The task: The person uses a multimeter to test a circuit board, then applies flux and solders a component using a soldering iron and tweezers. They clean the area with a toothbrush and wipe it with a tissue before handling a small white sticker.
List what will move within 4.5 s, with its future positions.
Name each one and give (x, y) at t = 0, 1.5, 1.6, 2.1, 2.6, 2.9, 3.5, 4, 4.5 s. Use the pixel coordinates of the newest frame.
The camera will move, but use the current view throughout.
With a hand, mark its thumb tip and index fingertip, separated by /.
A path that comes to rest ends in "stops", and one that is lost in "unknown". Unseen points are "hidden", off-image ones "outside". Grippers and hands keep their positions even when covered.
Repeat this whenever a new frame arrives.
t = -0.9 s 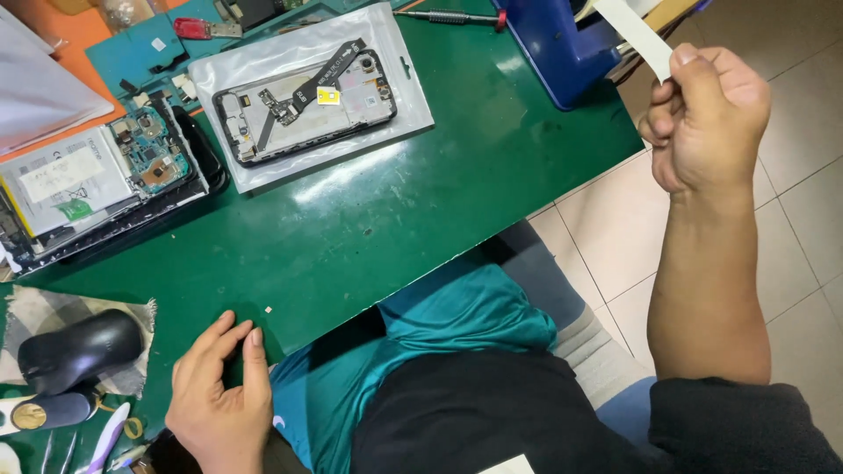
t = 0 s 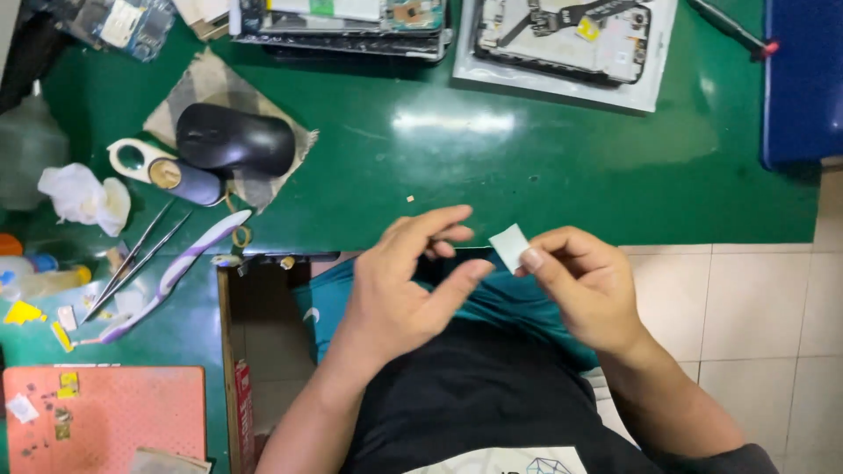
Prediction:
white tape strip: (511, 248) (385, 192) (387, 192) (440, 181) (435, 178) (458, 161) (477, 165) stops
left hand: (477, 259)/(460, 212) (352, 178)/(330, 144) (352, 178)/(331, 144) (364, 183)/(343, 142) (372, 178)/(346, 140) (411, 212)/(404, 183) (418, 232)/(430, 239) (425, 232)/(433, 232) (433, 192)/(418, 183)
right hand: (536, 254)/(529, 261) (395, 196)/(389, 193) (397, 195)/(390, 194) (452, 181)/(459, 151) (451, 187)/(454, 171) (465, 168)/(467, 152) (490, 170)/(500, 156) stops

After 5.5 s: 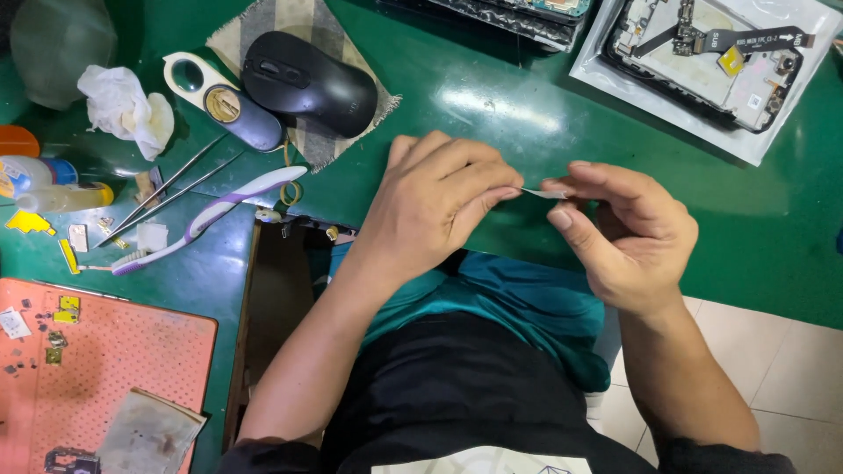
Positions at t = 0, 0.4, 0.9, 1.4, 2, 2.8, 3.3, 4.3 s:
white tape strip: (543, 194) (529, 170) (495, 168) (503, 167) (572, 177) (579, 187) (586, 153) (586, 154)
tiny square chip: hidden hidden hidden hidden (568, 177) (569, 189) (576, 155) (589, 152)
red cardboard box: hidden hidden hidden hidden hidden (238, 364) (238, 364) (273, 464)
left hand: (513, 191)/(518, 189) (478, 154)/(479, 106) (457, 147)/(458, 105) (464, 152)/(467, 113) (551, 177)/(543, 111) (269, 375)/(281, 354) (213, 437)/(224, 405) (303, 466)/(330, 431)
right hand: (552, 211)/(574, 174) (542, 175)/(553, 159) (506, 178)/(509, 158) (502, 190)/(488, 164) (592, 178)/(587, 142) (606, 187)/(590, 153) (614, 151)/(598, 114) (607, 154)/(590, 105)

